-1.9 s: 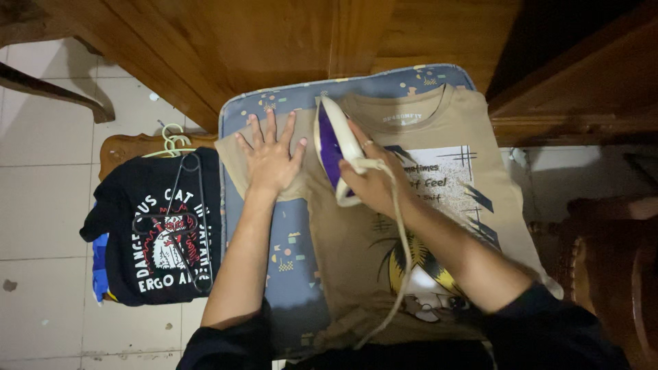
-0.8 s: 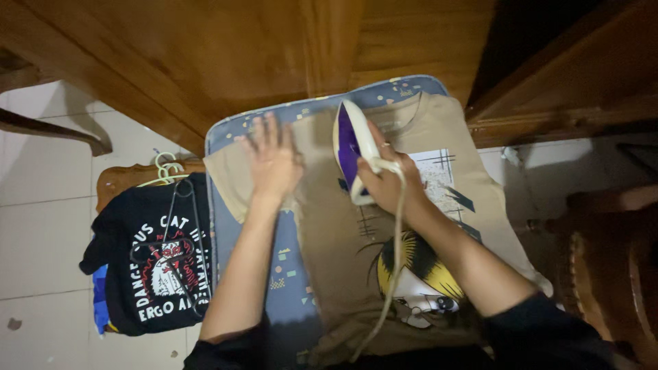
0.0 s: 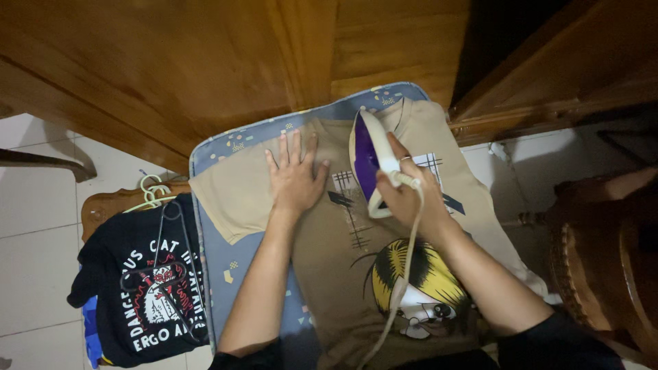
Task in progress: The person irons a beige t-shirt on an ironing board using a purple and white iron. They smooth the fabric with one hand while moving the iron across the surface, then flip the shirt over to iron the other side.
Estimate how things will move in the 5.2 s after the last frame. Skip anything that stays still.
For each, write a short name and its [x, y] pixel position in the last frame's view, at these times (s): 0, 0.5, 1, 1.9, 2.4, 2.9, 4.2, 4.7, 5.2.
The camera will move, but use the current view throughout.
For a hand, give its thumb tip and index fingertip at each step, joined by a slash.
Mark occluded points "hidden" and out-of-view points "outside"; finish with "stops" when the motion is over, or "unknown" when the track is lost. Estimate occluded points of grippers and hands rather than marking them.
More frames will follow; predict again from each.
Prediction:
purple and white iron: [374, 161] [378, 152] [351, 170] [325, 161] [312, 165] [291, 174] [295, 169] [310, 168] [342, 164]
left hand: [327, 165]/[313, 134] [334, 168]/[315, 134] [318, 159]/[309, 129] [290, 171]/[279, 145] [270, 179]/[259, 153] [269, 178]/[258, 154] [276, 181]/[258, 153] stops
right hand: [379, 173]/[390, 132] [381, 165]/[395, 122] [361, 177]/[367, 135] [336, 174]/[338, 133] [322, 178]/[322, 138] [301, 185]/[298, 145] [304, 176]/[301, 138] [321, 174]/[317, 135] [350, 166]/[351, 130]

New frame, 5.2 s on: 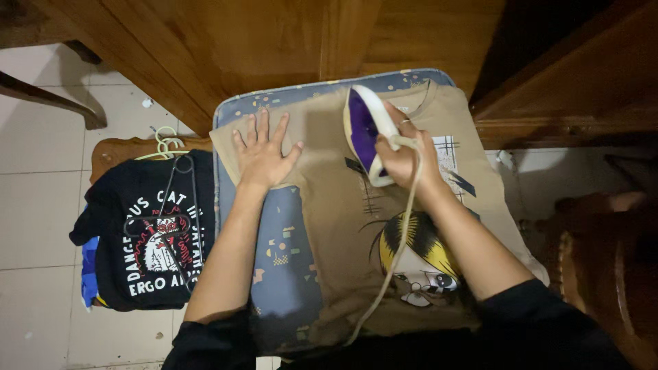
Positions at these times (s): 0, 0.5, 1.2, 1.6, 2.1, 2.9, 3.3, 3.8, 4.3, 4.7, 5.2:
purple and white iron: [370, 134] [382, 124] [402, 119] [394, 123] [369, 131] [327, 134] [320, 132] [324, 127] [330, 121] [352, 123] [383, 120]
left hand: [302, 145]/[285, 112] [343, 126]/[341, 90] [362, 128]/[350, 92] [359, 124]/[346, 89] [316, 135]/[304, 109] [302, 136]/[297, 112] [299, 136]/[294, 111] [302, 137]/[296, 111] [310, 140]/[298, 112] stops
right hand: [379, 137]/[385, 100] [392, 132]/[402, 94] [411, 125]/[424, 87] [404, 127]/[414, 92] [382, 133]/[388, 98] [336, 137]/[338, 100] [326, 137]/[330, 100] [332, 132]/[334, 98] [337, 127]/[342, 89] [358, 128]/[363, 91] [393, 125]/[403, 92]

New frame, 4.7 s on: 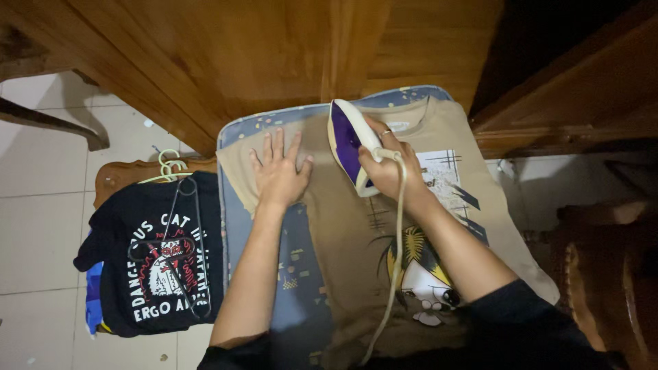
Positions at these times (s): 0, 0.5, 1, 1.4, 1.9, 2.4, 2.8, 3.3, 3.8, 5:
purple and white iron: [355, 146] [386, 141] [401, 139] [400, 138] [354, 152] [328, 155] [325, 154] [324, 154] [332, 161] [383, 159]
left hand: [310, 160]/[297, 132] [311, 159]/[297, 132] [310, 161]/[297, 132] [311, 160]/[297, 132] [297, 155]/[284, 127] [294, 157]/[281, 131] [294, 158]/[269, 133] [293, 157]/[271, 133] [304, 162]/[296, 135] [312, 159]/[304, 132]
right hand: [362, 151]/[365, 114] [397, 147]/[405, 113] [412, 145]/[419, 113] [409, 146]/[417, 113] [365, 157]/[368, 123] [338, 159]/[339, 126] [333, 159]/[334, 125] [334, 160]/[333, 126] [342, 163]/[340, 129] [401, 163]/[404, 131]

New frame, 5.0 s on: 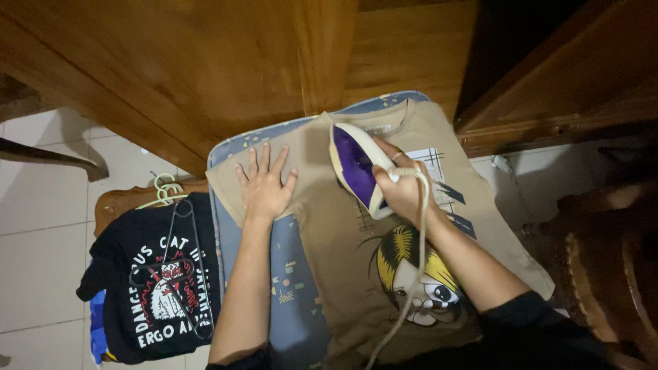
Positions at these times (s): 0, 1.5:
purple and white iron: [362, 169] [273, 190]
left hand: [296, 174]/[285, 149] [269, 212]/[260, 183]
right hand: [379, 170]/[380, 140] [273, 208]/[276, 159]

